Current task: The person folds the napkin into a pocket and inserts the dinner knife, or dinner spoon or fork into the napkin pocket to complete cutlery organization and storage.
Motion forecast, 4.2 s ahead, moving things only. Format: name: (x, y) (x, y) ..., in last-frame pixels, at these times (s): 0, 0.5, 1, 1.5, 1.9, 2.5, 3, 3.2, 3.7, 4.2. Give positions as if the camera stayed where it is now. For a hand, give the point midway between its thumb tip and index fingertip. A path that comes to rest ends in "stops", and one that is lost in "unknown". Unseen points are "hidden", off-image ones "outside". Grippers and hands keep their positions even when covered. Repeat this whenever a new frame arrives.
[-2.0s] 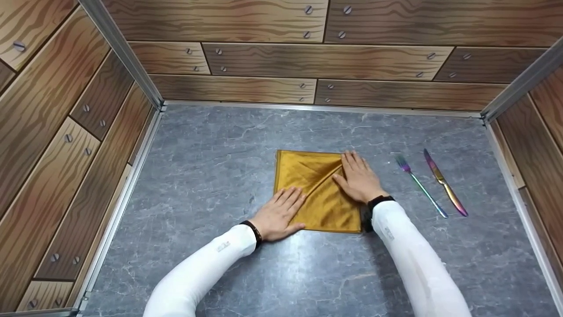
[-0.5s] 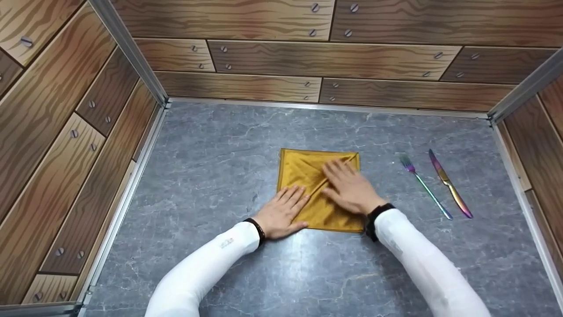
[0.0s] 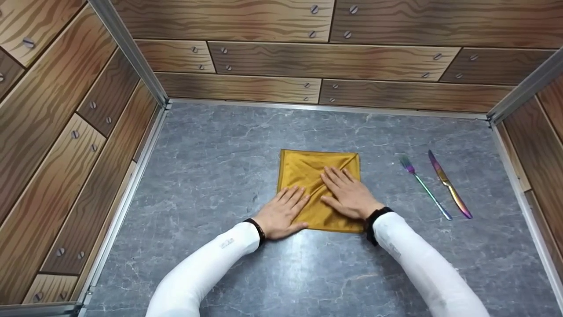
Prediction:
right hand: (329, 189) (350, 171) (350, 170) unknown

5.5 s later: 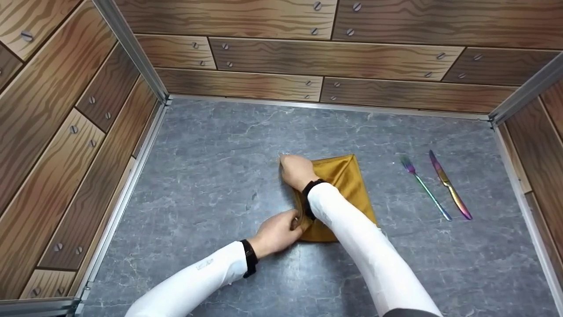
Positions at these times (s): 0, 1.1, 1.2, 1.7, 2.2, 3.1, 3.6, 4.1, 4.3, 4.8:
gold cloth napkin: (334, 195) (271, 146) (264, 144) (289, 196) (305, 197) (316, 194) stops
left hand: (309, 228) (280, 210) (284, 208) (327, 232) (349, 235) (362, 233) (339, 202) (308, 170) (305, 172) unknown
right hand: (292, 170) (298, 109) (308, 110) (334, 163) (349, 167) (361, 163) (362, 161) unknown

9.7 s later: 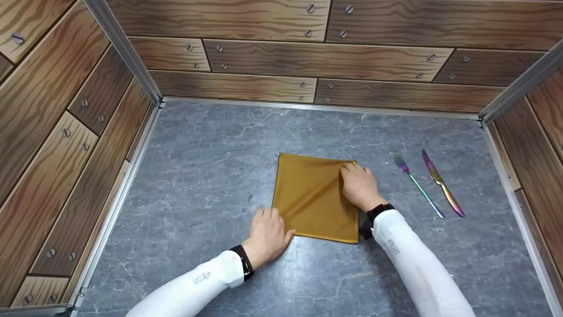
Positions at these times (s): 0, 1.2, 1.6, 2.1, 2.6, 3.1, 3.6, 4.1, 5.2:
gold cloth napkin: (317, 197) (317, 197) (317, 197) (316, 196) (317, 192) (317, 190) (317, 190) (318, 190) (319, 182)
left hand: (293, 226) (290, 228) (288, 229) (282, 228) (285, 214) (293, 219) (289, 217) (289, 214) (290, 189)
right hand: (349, 177) (350, 180) (341, 207) (346, 228) (344, 233) (351, 222) (352, 222) (359, 222) (362, 200)

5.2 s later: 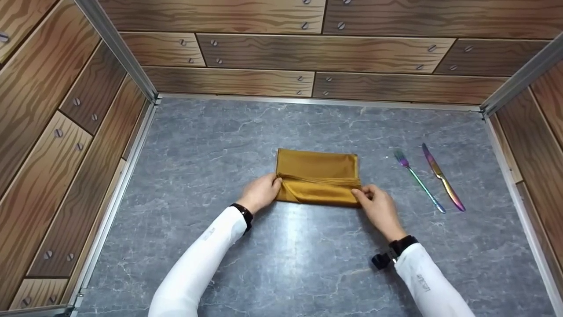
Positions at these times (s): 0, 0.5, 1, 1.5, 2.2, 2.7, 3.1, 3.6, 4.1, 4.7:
left hand: (289, 186) (288, 182) (288, 183) (288, 182) (288, 180) (289, 176) (311, 194) stops
right hand: (362, 195) (362, 195) (363, 196) (361, 195) (361, 196) (361, 196) (361, 195) (360, 195) (361, 192) (310, 207)

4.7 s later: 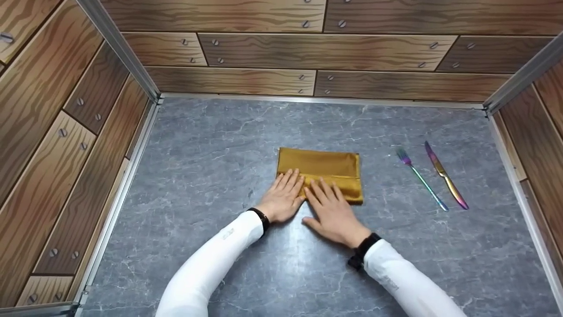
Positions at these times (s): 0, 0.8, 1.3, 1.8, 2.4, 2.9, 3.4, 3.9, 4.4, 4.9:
left hand: (311, 190) (311, 190) (312, 190) (311, 190) (312, 189) (312, 190) (312, 190) (302, 179) (287, 165) (290, 171)

